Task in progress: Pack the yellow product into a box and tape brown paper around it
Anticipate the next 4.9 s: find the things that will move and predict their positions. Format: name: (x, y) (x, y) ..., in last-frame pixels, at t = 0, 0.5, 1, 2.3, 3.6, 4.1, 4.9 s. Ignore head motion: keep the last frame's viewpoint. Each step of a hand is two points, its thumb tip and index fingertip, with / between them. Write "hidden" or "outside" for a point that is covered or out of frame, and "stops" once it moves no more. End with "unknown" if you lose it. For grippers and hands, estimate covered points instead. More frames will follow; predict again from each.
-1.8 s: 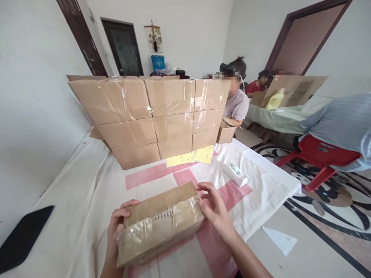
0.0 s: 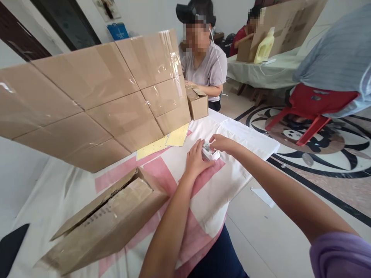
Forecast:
taped brown cardboard box: (107, 222) (107, 222) (107, 222) (133, 204) stops
strip of clear tape: hidden (218, 154) (219, 157) (59, 231) (75, 229) (62, 245) (82, 228)
left hand: (214, 160)/(205, 139) (213, 161)/(207, 143) (213, 161)/(207, 143) (51, 225)/(57, 236) (77, 224)/(78, 223) (61, 242)/(57, 250) (82, 229)/(75, 233)
right hand: (211, 149)/(209, 144) (218, 155)/(222, 151) (219, 157)/(226, 156) (111, 197)/(110, 183) (110, 200)/(110, 185) stops

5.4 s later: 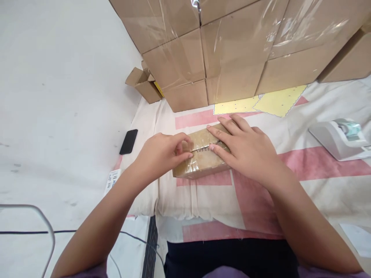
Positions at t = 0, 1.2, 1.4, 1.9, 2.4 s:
taped brown cardboard box: (202, 154) (209, 157) (206, 160) (250, 182) outside
left hand: (189, 153)/(190, 146) (195, 157)/(190, 138) (196, 152)/(190, 137) (222, 146)/(212, 132) (238, 138)/(234, 138)
right hand: (213, 144)/(210, 129) (244, 170)/(241, 115) (244, 178)/(241, 117) (306, 237)/(316, 171) unknown

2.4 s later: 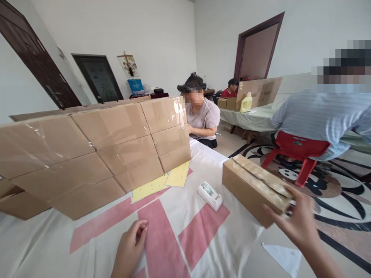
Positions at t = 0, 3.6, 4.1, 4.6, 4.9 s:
cardboard box with torn flaps: (20, 201) (121, 244) (135, 265) (140, 252) (132, 259)
yellow product carton: outside outside (89, 220) (110, 261) (120, 255)
left hand: (149, 226)/(148, 227) outside/(94, 252) outside/(93, 251) outside/(89, 253) outside/(74, 266)
right hand: (268, 203)/(288, 182) outside (106, 246)/(108, 222) (117, 259)/(108, 254) (163, 214)/(152, 205)

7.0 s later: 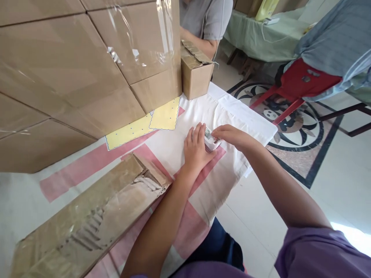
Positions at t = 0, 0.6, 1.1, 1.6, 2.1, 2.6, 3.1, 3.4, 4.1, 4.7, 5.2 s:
right hand: (210, 134)/(213, 139) (221, 142)/(223, 148) (219, 142)/(222, 151) (215, 141)/(221, 152) (215, 141)/(219, 152) unknown

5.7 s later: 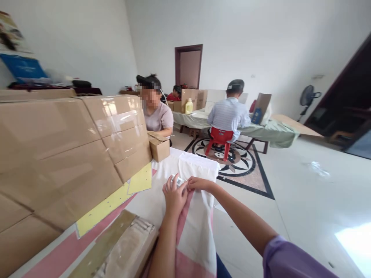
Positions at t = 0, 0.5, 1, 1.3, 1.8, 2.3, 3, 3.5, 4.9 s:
left hand: (185, 188)/(188, 181) (184, 188)/(188, 183) (186, 188)/(188, 182) (186, 188)/(188, 182) (186, 188)/(188, 183) (185, 189)/(188, 183) (185, 188)/(188, 183) (184, 188)/(182, 177) (177, 258)/(164, 230)
right hand: (188, 188)/(190, 191) (188, 188)/(190, 191) (184, 187)/(186, 188) (187, 188)/(190, 190) (189, 188)/(191, 191) (190, 187)/(192, 190) (189, 187)/(192, 190) (188, 186)/(193, 190) (181, 245)/(182, 255)

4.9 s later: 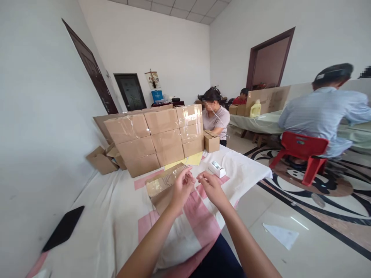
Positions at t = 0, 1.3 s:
strip of clear tape: (195, 178) (162, 179)
left hand: (195, 176)/(194, 168) (158, 182)/(155, 185)
right hand: (199, 176)/(199, 183) (165, 181)/(165, 173)

